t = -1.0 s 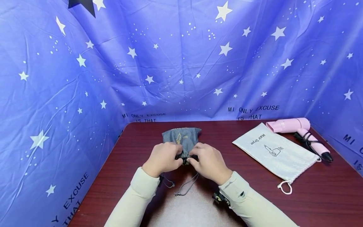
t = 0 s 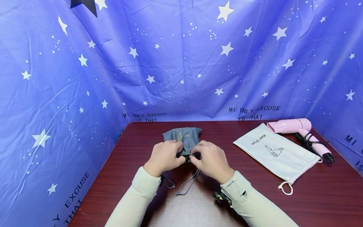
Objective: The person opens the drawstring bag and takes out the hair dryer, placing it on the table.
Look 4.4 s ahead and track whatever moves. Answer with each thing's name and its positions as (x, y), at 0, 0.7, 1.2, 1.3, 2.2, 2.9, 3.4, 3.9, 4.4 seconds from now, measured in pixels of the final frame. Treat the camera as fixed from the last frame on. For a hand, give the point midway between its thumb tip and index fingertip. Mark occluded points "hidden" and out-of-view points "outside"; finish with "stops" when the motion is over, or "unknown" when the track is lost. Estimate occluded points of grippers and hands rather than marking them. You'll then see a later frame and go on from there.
left hand: (182, 156) (181, 156) (180, 156) (180, 155) (178, 154) (178, 154) (176, 154) stops
right hand: (197, 155) (198, 155) (199, 154) (199, 153) (201, 152) (201, 151) (202, 151) stops

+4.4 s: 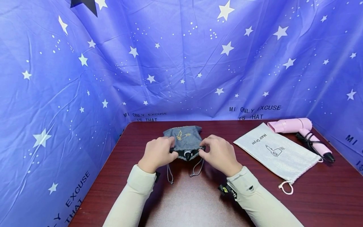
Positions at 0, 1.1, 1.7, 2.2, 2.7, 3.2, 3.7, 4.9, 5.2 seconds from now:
gray drawstring bag: (184, 139) (184, 139) (184, 141) (184, 141) (185, 142) (185, 144) (185, 145) (185, 148) (185, 149)
white hair dryer with black cord: (188, 154) (188, 154) (188, 154) (188, 154) (188, 154) (188, 154) (188, 154) (188, 154) (193, 168)
left hand: (175, 152) (175, 151) (178, 151) (175, 151) (175, 153) (175, 159) (175, 163) (175, 164) (181, 157)
right hand: (205, 149) (207, 148) (206, 149) (210, 150) (212, 150) (214, 154) (214, 158) (207, 164) (205, 173)

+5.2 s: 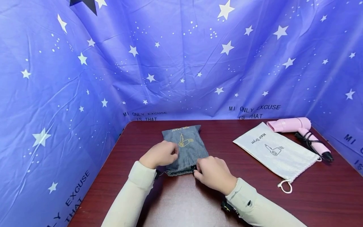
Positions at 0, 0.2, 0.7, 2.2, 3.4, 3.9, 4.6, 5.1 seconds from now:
white hair dryer with black cord: (194, 168) (194, 168) (194, 165) (194, 157) (201, 160) (201, 162) stops
left hand: (181, 156) (181, 146) (181, 131) (174, 129) (170, 133) stops
right hand: (205, 172) (204, 175) (201, 169) (201, 163) (208, 166) (209, 170) (211, 174) (214, 176)

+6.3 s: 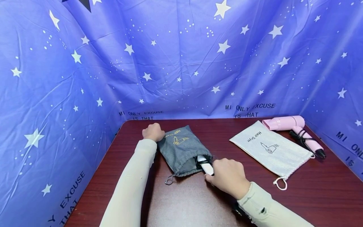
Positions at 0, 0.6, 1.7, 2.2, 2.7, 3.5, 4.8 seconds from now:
right hand: (217, 177) (221, 180) (228, 185) (228, 185) (225, 183) (228, 180) (232, 181)

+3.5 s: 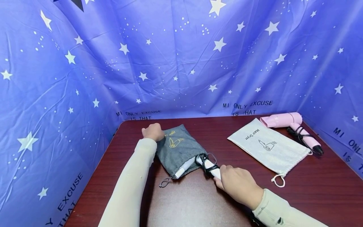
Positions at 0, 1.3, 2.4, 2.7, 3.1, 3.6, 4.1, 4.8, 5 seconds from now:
white hair dryer with black cord: (199, 160) (199, 161) (201, 162) (202, 161) (201, 159) (202, 160) (203, 162) (198, 167) (197, 171)
left hand: (165, 135) (162, 135) (162, 130) (163, 132) (154, 144) (152, 143) stops
right hand: (226, 178) (230, 180) (232, 183) (232, 181) (231, 182) (231, 182) (235, 184) (231, 187) (231, 191)

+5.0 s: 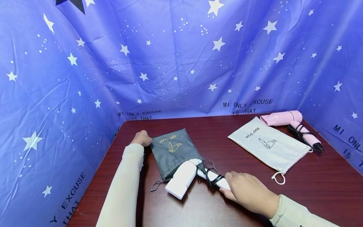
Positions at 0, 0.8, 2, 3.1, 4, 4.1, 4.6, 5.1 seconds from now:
white hair dryer with black cord: (197, 170) (195, 161) (204, 160) (216, 144) (218, 132) (217, 131) (219, 127) (220, 125)
left hand: (152, 141) (160, 142) (152, 142) stops
right hand: (231, 189) (227, 177) (237, 179) (242, 164) (239, 152) (238, 151) (238, 145) (236, 142)

